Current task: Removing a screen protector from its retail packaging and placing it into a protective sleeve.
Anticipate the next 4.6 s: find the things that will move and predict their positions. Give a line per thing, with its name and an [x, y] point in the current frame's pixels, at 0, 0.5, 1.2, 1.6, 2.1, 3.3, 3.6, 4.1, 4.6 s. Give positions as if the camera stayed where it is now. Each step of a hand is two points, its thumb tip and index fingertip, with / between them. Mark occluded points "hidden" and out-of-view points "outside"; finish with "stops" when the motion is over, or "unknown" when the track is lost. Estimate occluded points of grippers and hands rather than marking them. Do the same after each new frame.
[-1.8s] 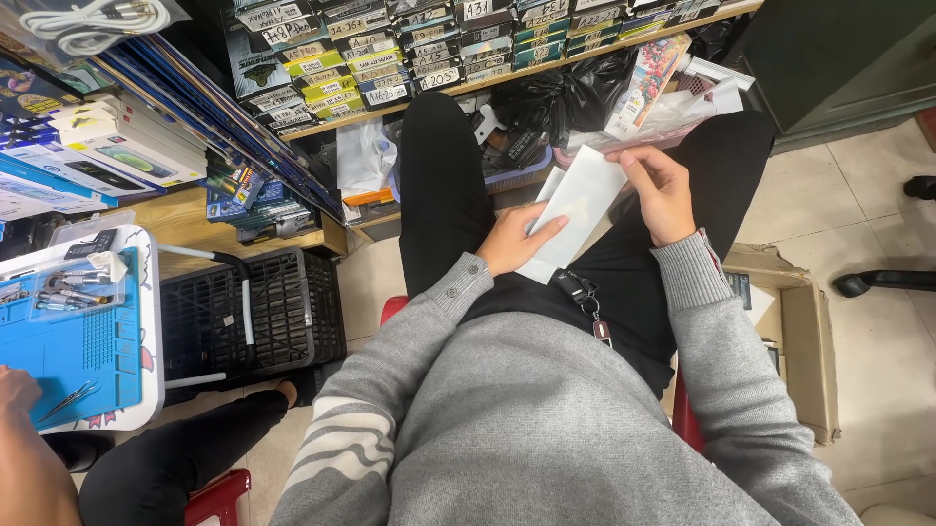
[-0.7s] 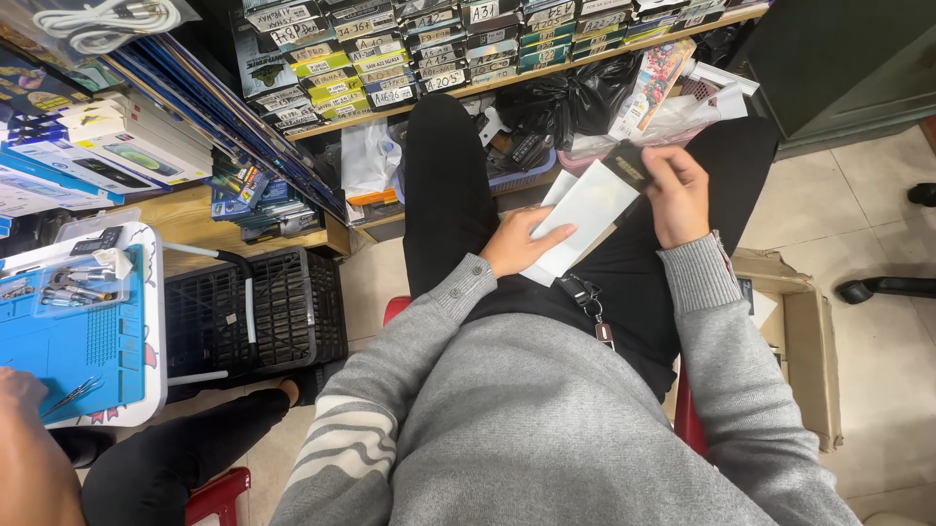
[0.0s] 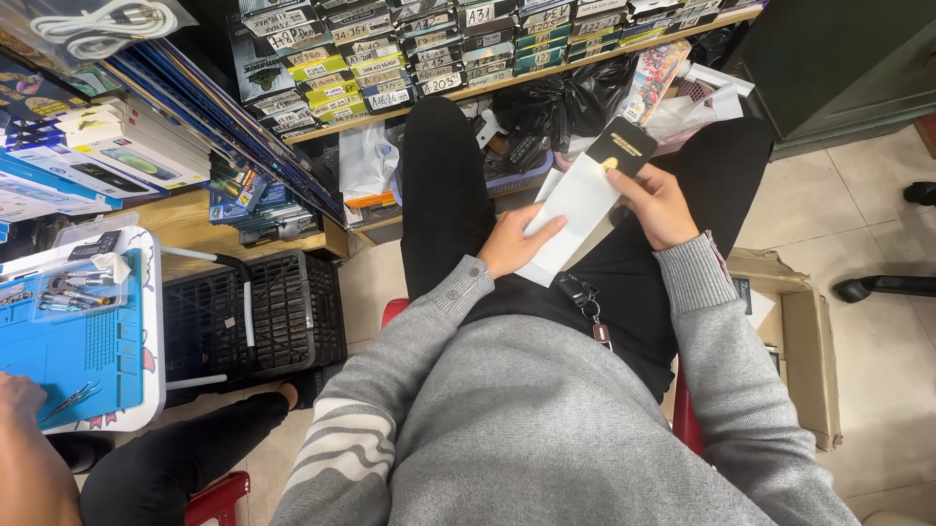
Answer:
white protective sleeve: [569, 219] [568, 226] [553, 248] [549, 248] [543, 236] [547, 244] stops
black screen protector with gold logo: [617, 153] [647, 148] [597, 178] [587, 173] [571, 161] [584, 168] [587, 172] [583, 167] [588, 174]
left hand: [570, 216]/[564, 222] [562, 218]/[562, 227] [566, 216]/[566, 228] [558, 210]/[558, 223] [546, 199]/[548, 212] [549, 206]/[548, 221] [557, 207]/[559, 220] stops
right hand: [604, 170]/[603, 170] [661, 144]/[660, 153] [601, 179]/[602, 176] [608, 172]/[637, 119] [569, 241]/[551, 198] [578, 224]/[561, 192] [612, 171]/[598, 144] [582, 203]/[572, 167] [604, 175]/[596, 143]

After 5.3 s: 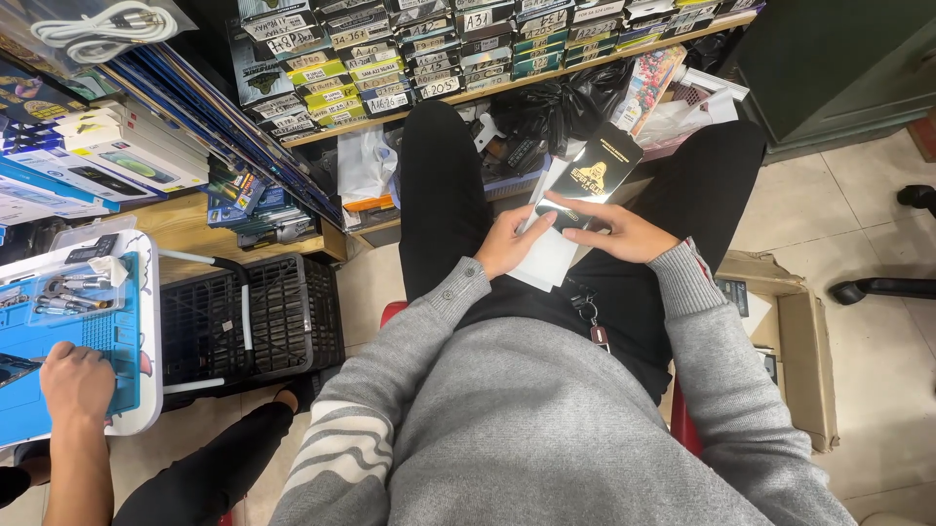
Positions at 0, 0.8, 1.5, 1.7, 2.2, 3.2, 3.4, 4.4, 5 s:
black screen protector with gold logo: [589, 178] [585, 175] [572, 161] [574, 162] [576, 166] [579, 168] [583, 173] stops
right hand: [559, 232]/[544, 196] [593, 186]/[611, 123] [573, 223]/[555, 207] [585, 202]/[569, 185] [600, 184]/[611, 132] [607, 177]/[607, 142] [612, 172]/[629, 125] [605, 173]/[603, 138] [570, 221]/[563, 167]

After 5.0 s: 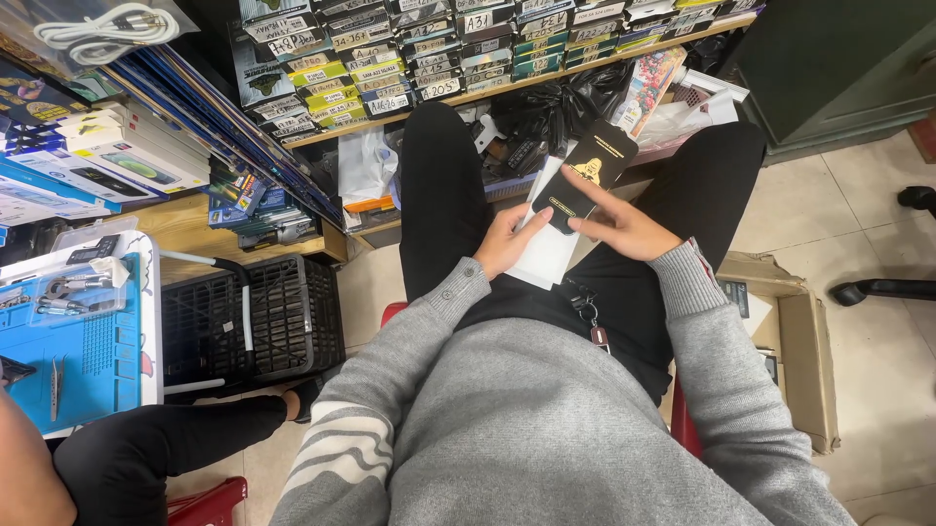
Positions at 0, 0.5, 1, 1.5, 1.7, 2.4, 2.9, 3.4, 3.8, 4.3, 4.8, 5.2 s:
black screen protector with gold logo: [586, 175] [586, 176] [590, 181] [589, 180] [589, 180] [586, 177] [569, 162] [570, 160] [585, 172] [594, 179] [601, 175] [624, 151]
right hand: [571, 222]/[564, 168] [572, 219]/[555, 186] [604, 175]/[627, 120] [565, 239]/[548, 192] [566, 231]/[545, 199] [587, 190]/[596, 133] [567, 236]/[549, 205] [576, 217]/[559, 204] [620, 166]/[658, 120] [595, 182]/[594, 180] [606, 174]/[604, 169] [631, 156]/[632, 150]

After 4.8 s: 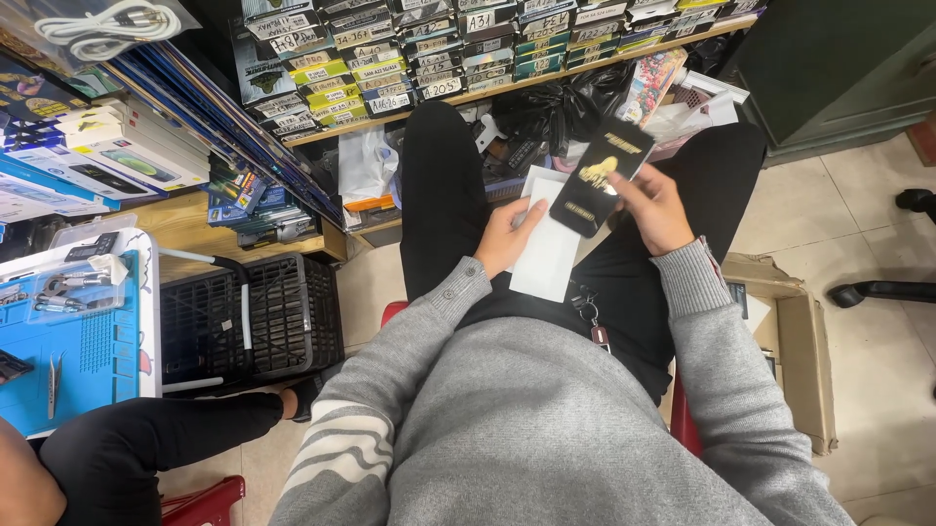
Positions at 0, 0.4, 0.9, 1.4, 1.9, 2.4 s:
black screen protector with gold logo: [601, 175] [625, 151] [624, 153] [600, 173] [588, 180] [578, 183]
left hand: [539, 208]/[544, 211] [552, 215]/[550, 209] stops
right hand: [607, 175]/[605, 169] [632, 156]/[633, 151] [631, 155]/[628, 148] [600, 181]/[597, 176] [597, 194]/[619, 139] [585, 206]/[587, 159]

